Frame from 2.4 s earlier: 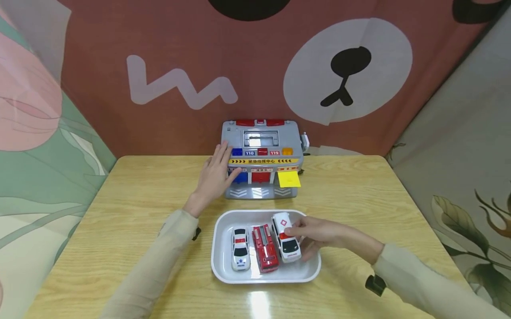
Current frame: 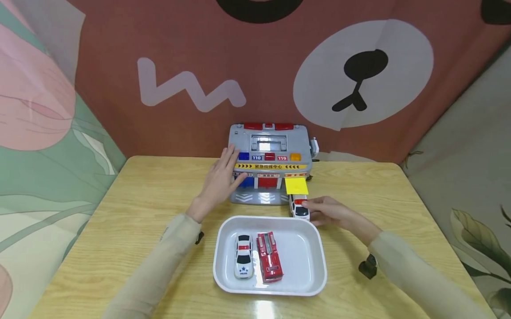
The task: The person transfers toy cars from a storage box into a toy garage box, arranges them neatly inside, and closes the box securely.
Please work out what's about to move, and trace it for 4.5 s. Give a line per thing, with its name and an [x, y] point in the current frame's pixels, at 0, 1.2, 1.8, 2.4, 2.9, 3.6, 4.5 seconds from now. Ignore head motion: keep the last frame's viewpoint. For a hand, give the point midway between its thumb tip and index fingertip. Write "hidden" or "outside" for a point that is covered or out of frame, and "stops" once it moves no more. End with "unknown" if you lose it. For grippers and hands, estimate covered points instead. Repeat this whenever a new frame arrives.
white toy ambulance: [299, 204] [292, 196] [289, 195] hidden hidden hidden hidden
right hand: [306, 204] [303, 197] [301, 195] [305, 186] [306, 178] [311, 180] [318, 166]

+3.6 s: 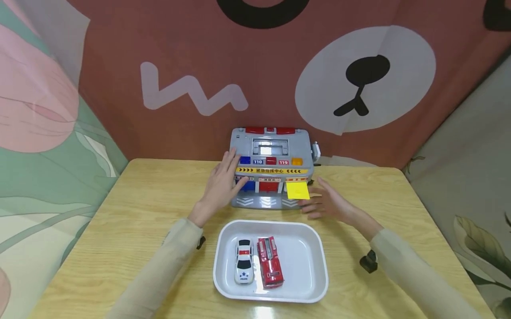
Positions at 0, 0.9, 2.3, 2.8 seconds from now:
right hand: [313, 184] [320, 171] [290, 173] [289, 172]

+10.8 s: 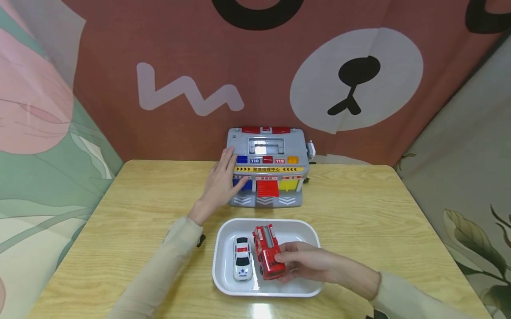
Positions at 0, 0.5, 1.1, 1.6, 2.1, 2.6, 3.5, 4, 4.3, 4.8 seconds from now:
red toy fire truck: [268, 252] [282, 230] [306, 199] [300, 201] [299, 201] [288, 202] [271, 206] [269, 202] stops
right hand: [275, 256] [288, 234] [311, 205] [306, 204] [302, 205] [293, 209] [277, 205] [274, 198] stops

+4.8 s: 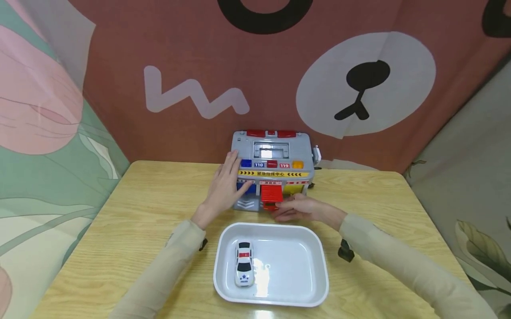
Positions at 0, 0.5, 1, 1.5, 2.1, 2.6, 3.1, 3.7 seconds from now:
right hand: [277, 207] [276, 205] [285, 197] [285, 186] [284, 188] [292, 188] [299, 186] [274, 174]

